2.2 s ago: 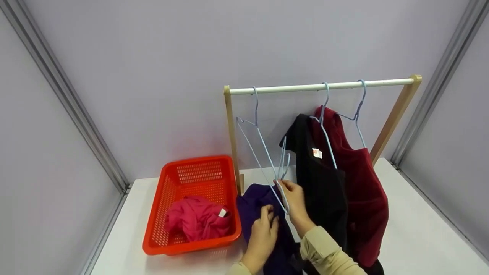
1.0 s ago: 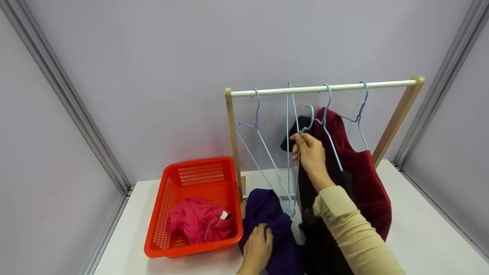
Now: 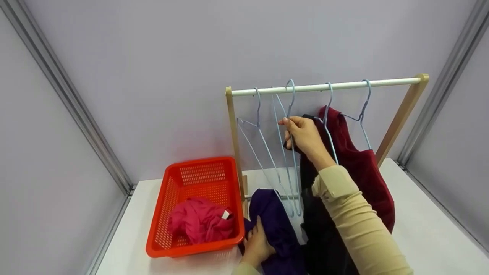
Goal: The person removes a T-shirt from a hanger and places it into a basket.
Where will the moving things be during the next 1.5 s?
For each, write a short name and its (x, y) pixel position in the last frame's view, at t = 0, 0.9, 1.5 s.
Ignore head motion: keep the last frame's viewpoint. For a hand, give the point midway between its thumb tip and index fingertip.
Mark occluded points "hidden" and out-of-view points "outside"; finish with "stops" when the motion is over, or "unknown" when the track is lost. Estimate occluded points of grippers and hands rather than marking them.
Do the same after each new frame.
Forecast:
purple T-shirt: (275, 229) (276, 227) (263, 221)
left hand: (268, 231) (271, 226) (259, 222)
right hand: (281, 121) (281, 130) (287, 129)

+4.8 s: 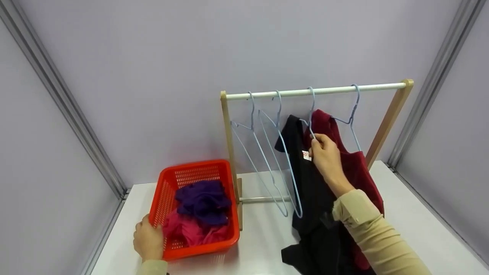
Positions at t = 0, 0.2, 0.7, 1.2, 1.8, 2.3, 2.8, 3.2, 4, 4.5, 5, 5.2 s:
black T-shirt: (315, 203) (314, 203) (313, 199) (310, 196) (307, 197) (305, 201) (303, 205) (302, 210) (298, 213) (297, 215) stops
light blue hanger: (314, 138) (313, 138) (312, 136) (312, 134) (311, 137) (310, 144) (307, 154) (308, 162) (307, 170) (304, 177) stops
right hand: (311, 138) (311, 136) (309, 133) (312, 130) (311, 138) (310, 143) (306, 155) (308, 162) (308, 173) (306, 179) (305, 182) (305, 183)

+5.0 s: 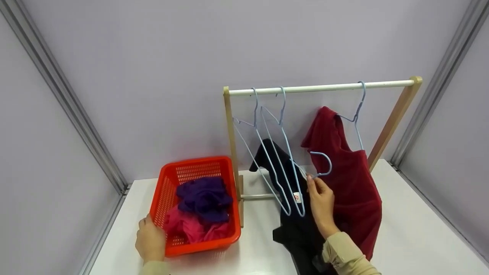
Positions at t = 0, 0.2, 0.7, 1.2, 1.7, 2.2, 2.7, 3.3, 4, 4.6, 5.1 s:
light blue hanger: (305, 177) (305, 178) (301, 181) (301, 181) (298, 184) (296, 189) (298, 190) (299, 191) (299, 190) (295, 190) (299, 193)
left hand: (154, 219) (154, 219) (155, 217) (185, 187) (234, 182) (253, 184) (260, 177) (264, 178) (247, 174) (233, 178) (229, 178)
right hand: (307, 180) (307, 181) (305, 183) (304, 182) (300, 182) (303, 188) (306, 189) (308, 189) (309, 188) (306, 191) (308, 197)

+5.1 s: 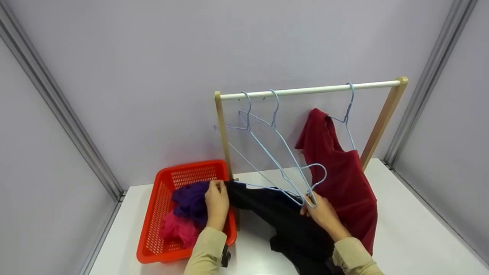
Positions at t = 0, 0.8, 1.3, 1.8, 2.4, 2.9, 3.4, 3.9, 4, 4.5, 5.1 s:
black T-shirt: (290, 222) (290, 225) (290, 225) (292, 231) (281, 225) (292, 234) (282, 236) (282, 243) (285, 245) (290, 244) (295, 248)
light blue hanger: (293, 194) (300, 192) (303, 189) (300, 186) (301, 184) (301, 182) (296, 180) (301, 184) (303, 186) (304, 180) (304, 181)
left hand: (224, 182) (223, 183) (230, 187) (264, 200) (300, 221) (283, 216) (250, 201) (259, 209) (267, 216) (275, 235) (271, 235)
right hand: (302, 198) (309, 192) (309, 189) (303, 187) (300, 183) (295, 183) (296, 173) (303, 168) stops

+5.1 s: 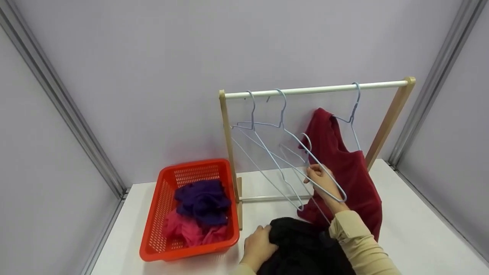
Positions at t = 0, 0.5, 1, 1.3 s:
black T-shirt: (298, 248) (271, 220) (224, 195) hidden
left hand: (274, 235) (247, 198) (196, 181) unknown
right hand: (307, 168) (312, 167) (318, 170) unknown

